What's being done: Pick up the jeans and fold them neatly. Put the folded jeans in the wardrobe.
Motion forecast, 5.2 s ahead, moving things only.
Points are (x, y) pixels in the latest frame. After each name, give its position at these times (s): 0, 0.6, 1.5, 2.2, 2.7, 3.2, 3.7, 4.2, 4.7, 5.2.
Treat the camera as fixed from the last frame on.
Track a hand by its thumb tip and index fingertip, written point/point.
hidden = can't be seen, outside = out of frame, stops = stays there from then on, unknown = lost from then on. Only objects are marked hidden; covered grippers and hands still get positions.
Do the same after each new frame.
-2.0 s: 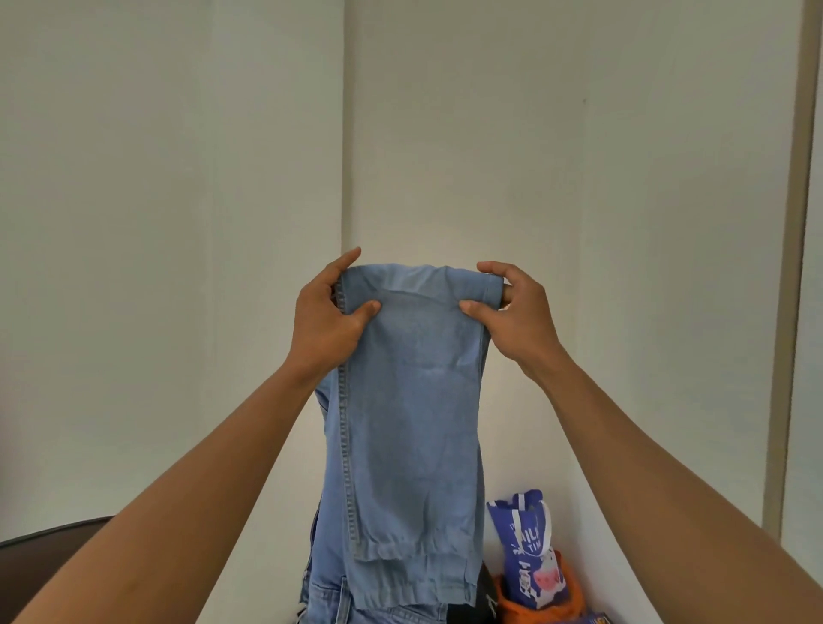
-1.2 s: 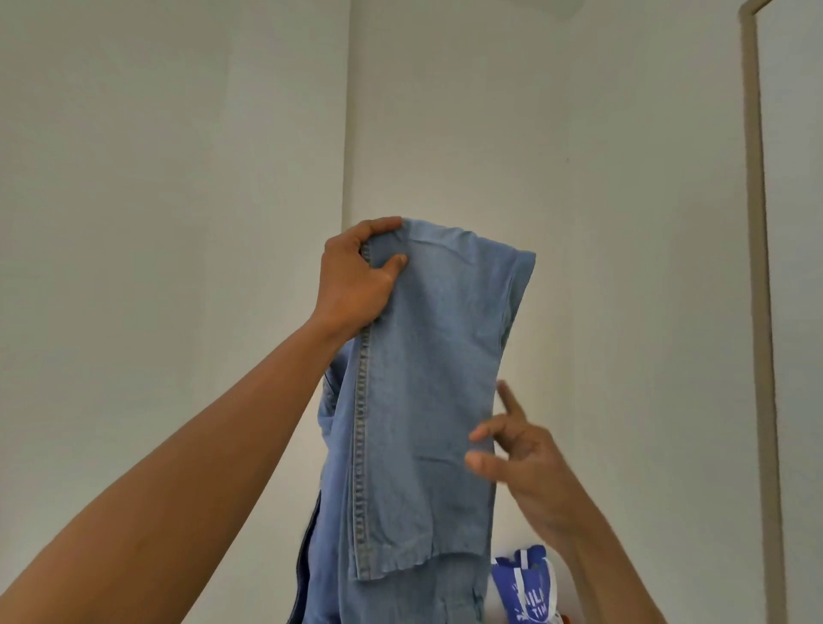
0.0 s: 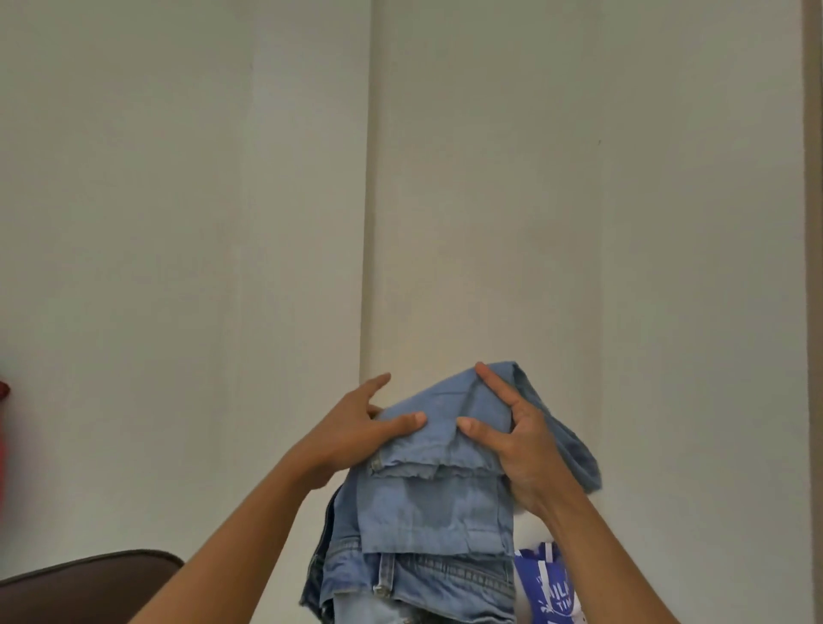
light blue jeans: (435, 495) (446, 480) (434, 450) (444, 486) (445, 575) outside hidden hidden hidden hidden
left hand: (431, 416)/(392, 369) (427, 421)/(373, 357) (418, 412)/(382, 345) (408, 458)/(404, 436) (423, 542)/(386, 536) outside unknown
right hand: (458, 423)/(472, 363) (477, 408)/(500, 349) (468, 441)/(482, 381) (479, 452)/(481, 471) (472, 586)/(485, 558) outside unknown

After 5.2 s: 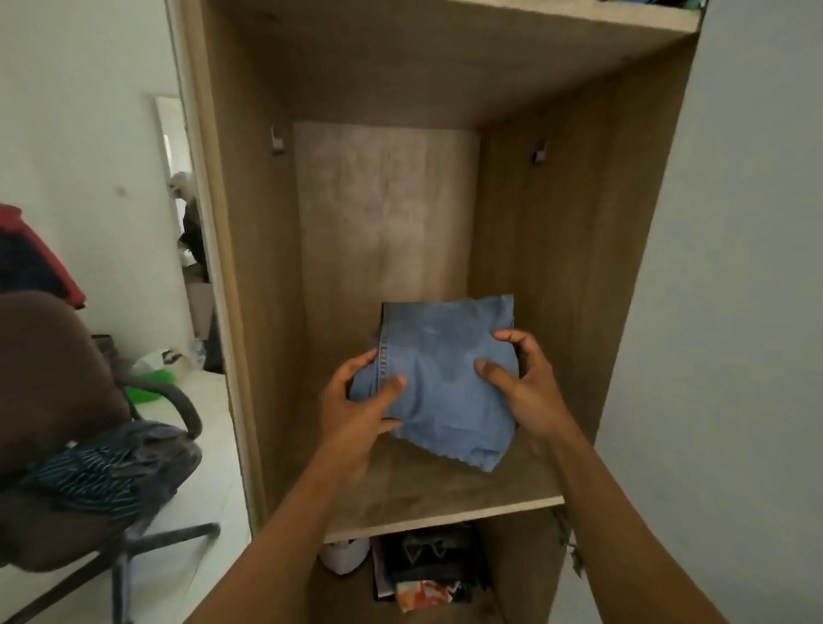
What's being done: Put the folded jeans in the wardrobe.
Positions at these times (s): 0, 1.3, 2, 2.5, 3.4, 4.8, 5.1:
light blue jeans: (440, 376) (391, 358) (394, 354) (398, 354) (396, 351) (404, 339) (403, 339)
left hand: (403, 378)/(386, 354) (382, 349)/(371, 344) (378, 352)/(371, 338) (395, 346)/(374, 330) (396, 357)/(372, 337) (391, 350)/(376, 346) (388, 367)/(373, 352)
right hand: (477, 361)/(490, 337) (400, 355)/(402, 347) (398, 345)/(401, 349) (401, 356)/(406, 358) (404, 357)/(409, 359) (408, 354)/(421, 343) (410, 354)/(420, 353)

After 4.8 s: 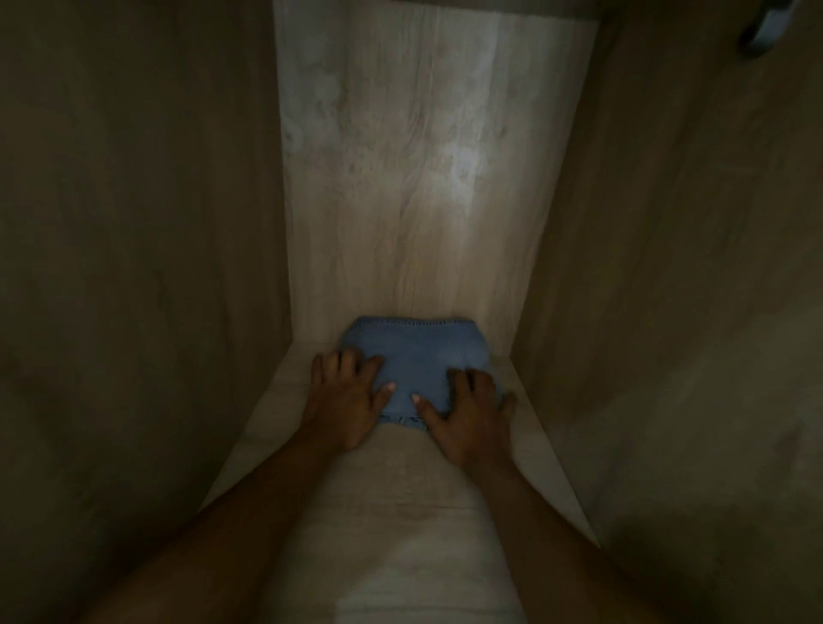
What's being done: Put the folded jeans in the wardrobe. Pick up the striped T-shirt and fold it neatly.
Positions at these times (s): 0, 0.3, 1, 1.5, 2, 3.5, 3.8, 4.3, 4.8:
light blue jeans: (415, 367) (413, 367) (399, 395) (399, 395) hidden hidden hidden hidden hidden
left hand: (393, 381)/(377, 364) (383, 409)/(369, 375) outside unknown
right hand: (417, 393)/(445, 370) (420, 392)/(439, 385) outside unknown

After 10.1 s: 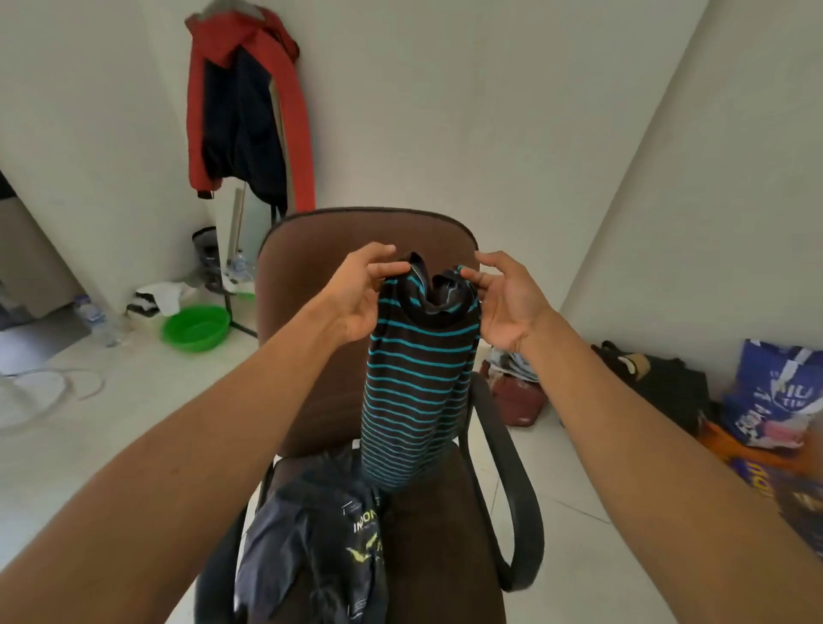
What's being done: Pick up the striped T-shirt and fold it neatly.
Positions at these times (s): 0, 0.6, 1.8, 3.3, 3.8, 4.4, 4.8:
black and teal striped T-shirt: (418, 380) (426, 523) (440, 596) (437, 579) (444, 602) (442, 598) (441, 596)
left hand: (397, 255)/(411, 275) (391, 449)/(408, 473) (393, 572)/(403, 545) outside outside (407, 549)/(404, 555) (397, 546)/(402, 554)
right hand: (468, 260)/(456, 277) (464, 448)/(459, 471) (467, 541)/(459, 530) outside outside (463, 528)/(467, 528) (463, 533)/(464, 527)

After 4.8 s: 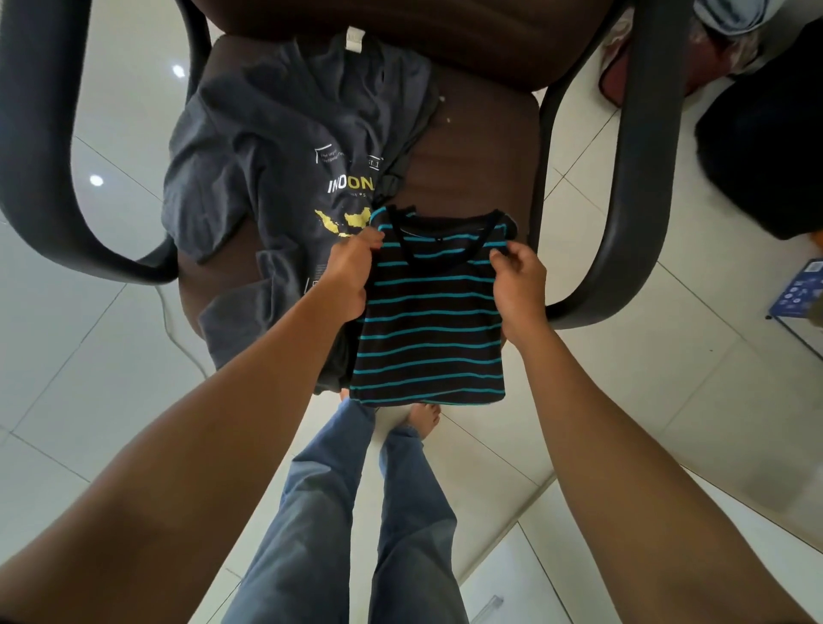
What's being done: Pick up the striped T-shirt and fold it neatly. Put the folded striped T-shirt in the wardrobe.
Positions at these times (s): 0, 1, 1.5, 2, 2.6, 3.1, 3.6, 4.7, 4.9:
black and teal striped T-shirt: (432, 313) (430, 301) (431, 303) (431, 309) (432, 312) (433, 329) (455, 493) outside outside
left hand: (385, 238)/(392, 248) (369, 241)/(376, 212) (370, 363)/(358, 343) (355, 385)/(350, 382) (378, 382)/(358, 338) (387, 382)/(387, 337) (392, 521)/(388, 425) outside outside
right hand: (494, 250)/(498, 241) (494, 226)/(502, 216) (485, 346)/(491, 346) (488, 364)/(491, 366) (448, 365)/(504, 318) (470, 394)/(477, 344) (522, 528)/(539, 449) outside outside

